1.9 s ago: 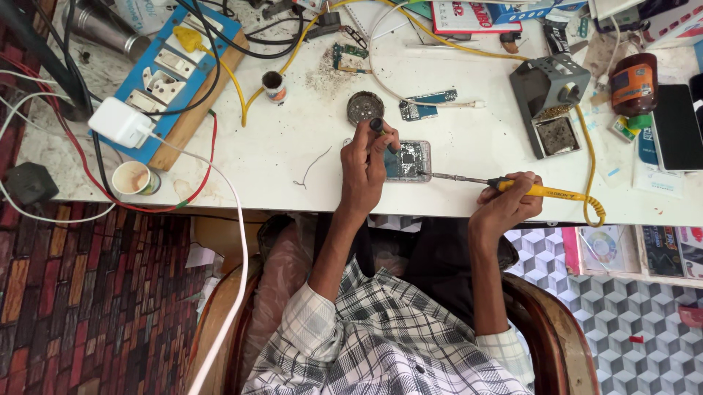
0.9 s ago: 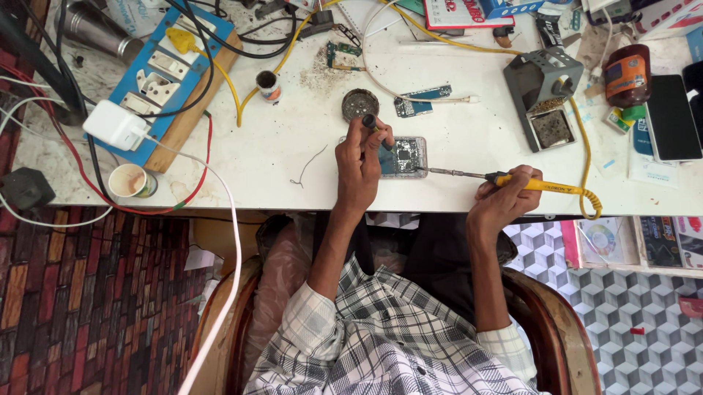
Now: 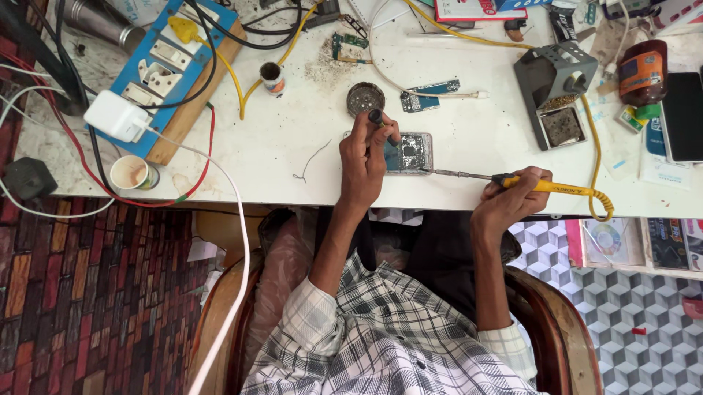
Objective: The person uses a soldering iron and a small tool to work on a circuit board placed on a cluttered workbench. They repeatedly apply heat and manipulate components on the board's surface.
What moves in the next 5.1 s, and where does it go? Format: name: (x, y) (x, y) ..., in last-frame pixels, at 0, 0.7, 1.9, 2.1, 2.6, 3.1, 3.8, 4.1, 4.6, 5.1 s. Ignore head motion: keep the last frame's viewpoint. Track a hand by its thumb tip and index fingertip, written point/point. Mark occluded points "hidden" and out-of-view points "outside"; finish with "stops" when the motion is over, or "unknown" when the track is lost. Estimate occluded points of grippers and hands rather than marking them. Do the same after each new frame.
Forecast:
yellow soldering iron: (509, 181) (508, 183) (516, 162) (527, 167) (511, 171) (508, 169) (509, 173) (510, 172) (510, 164) (508, 163)
right hand: (540, 168)/(520, 182) (540, 171)/(521, 185) (540, 151)/(522, 157) (551, 157)/(524, 161) (535, 157)/(512, 166) (533, 155)/(507, 164) (532, 159)/(511, 175) (535, 159)/(514, 171) (537, 151)/(512, 161) (533, 148)/(508, 158)

